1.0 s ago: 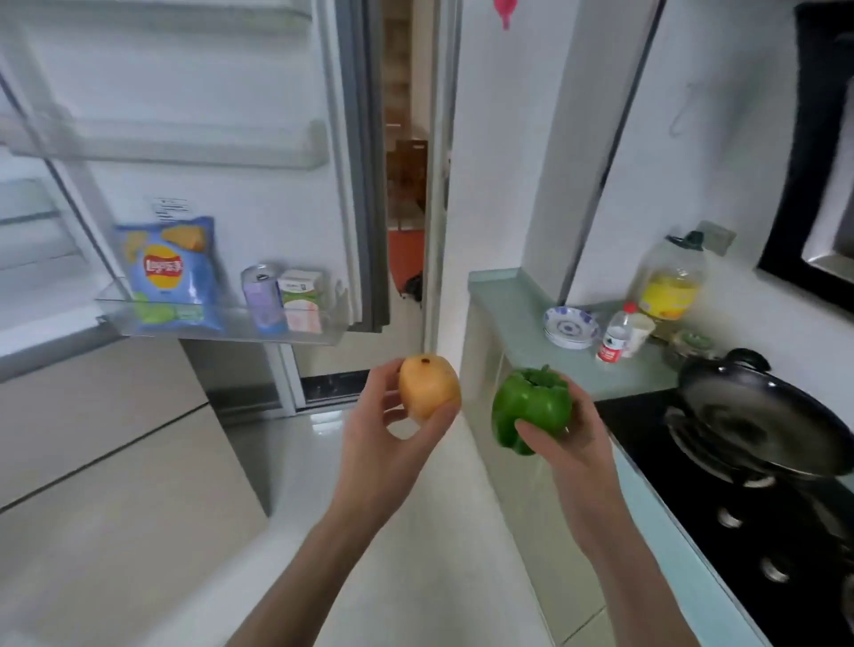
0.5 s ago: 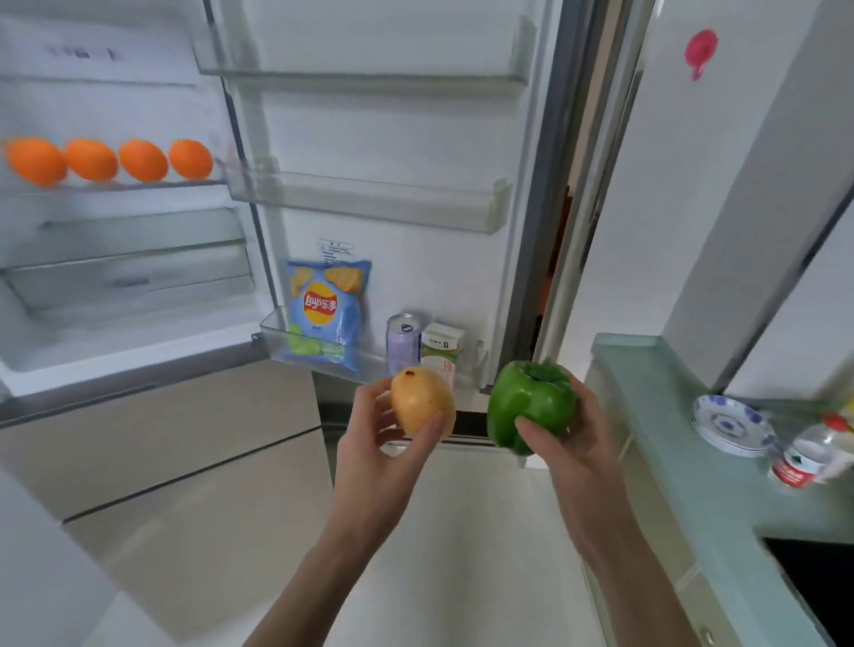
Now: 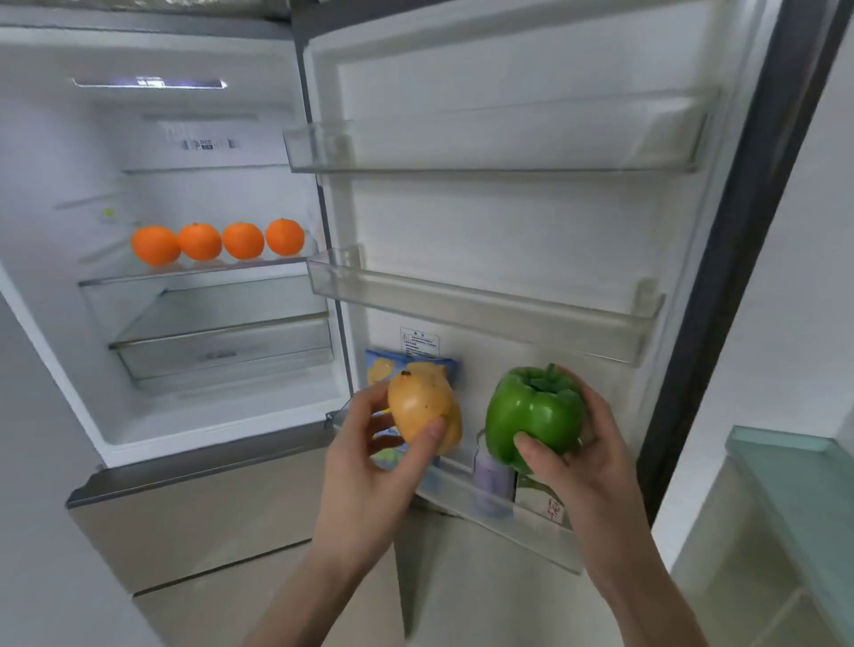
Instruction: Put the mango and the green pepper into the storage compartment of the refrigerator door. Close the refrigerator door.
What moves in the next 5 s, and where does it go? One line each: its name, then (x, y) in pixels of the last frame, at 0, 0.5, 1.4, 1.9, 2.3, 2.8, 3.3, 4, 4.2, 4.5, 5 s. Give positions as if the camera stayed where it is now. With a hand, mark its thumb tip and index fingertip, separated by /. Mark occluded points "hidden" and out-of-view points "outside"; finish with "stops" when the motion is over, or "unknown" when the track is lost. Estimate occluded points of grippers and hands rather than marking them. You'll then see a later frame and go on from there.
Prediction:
yellow mango: (424, 407) (343, 316) (341, 233) (370, 242) (373, 250) (377, 253) (372, 250) (365, 248) stops
green bell pepper: (535, 416) (420, 327) (384, 226) (403, 230) (416, 257) (423, 262) stops
left hand: (440, 427)/(411, 392) (347, 317)/(324, 299) (310, 224)/(313, 214) (347, 242)/(347, 215) (359, 247)/(352, 219) (365, 245)/(364, 218) (354, 253)/(353, 216) (354, 344)/(360, 307) (397, 391)/(405, 346) (524, 471)/(521, 406) (632, 509)/(609, 437)
right hand: (503, 453)/(546, 376) (387, 355)/(437, 278) (336, 229)/(393, 181) (354, 239)/(417, 184) (371, 257)/(429, 217) (375, 244)/(441, 215) (375, 255)/(439, 201) (391, 361)/(443, 308) (442, 414)/(495, 358) (567, 514)/(635, 440) (761, 538)/(800, 455)

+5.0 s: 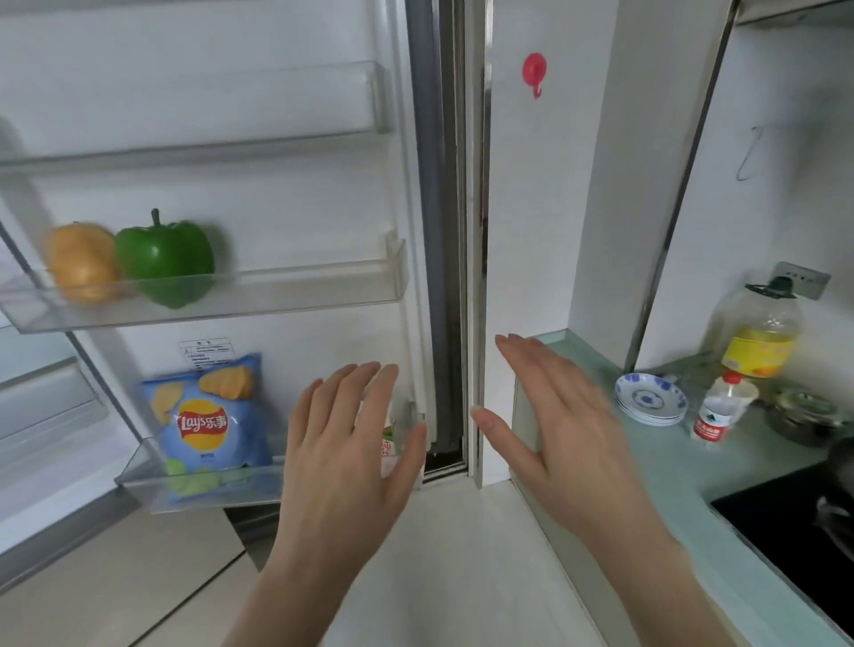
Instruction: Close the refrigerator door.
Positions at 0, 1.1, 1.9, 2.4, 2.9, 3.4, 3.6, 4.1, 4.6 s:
refrigerator door: (220, 233) (294, 230) (284, 257) (14, 339) outside outside outside outside outside
left hand: (413, 426)/(388, 376) (430, 304)/(394, 249) (400, 440)/(321, 379) outside unknown
right hand: (485, 405)/(503, 338) (462, 279)/(457, 245) (478, 397)/(430, 338) (250, 635)/(159, 537) outside outside outside outside outside

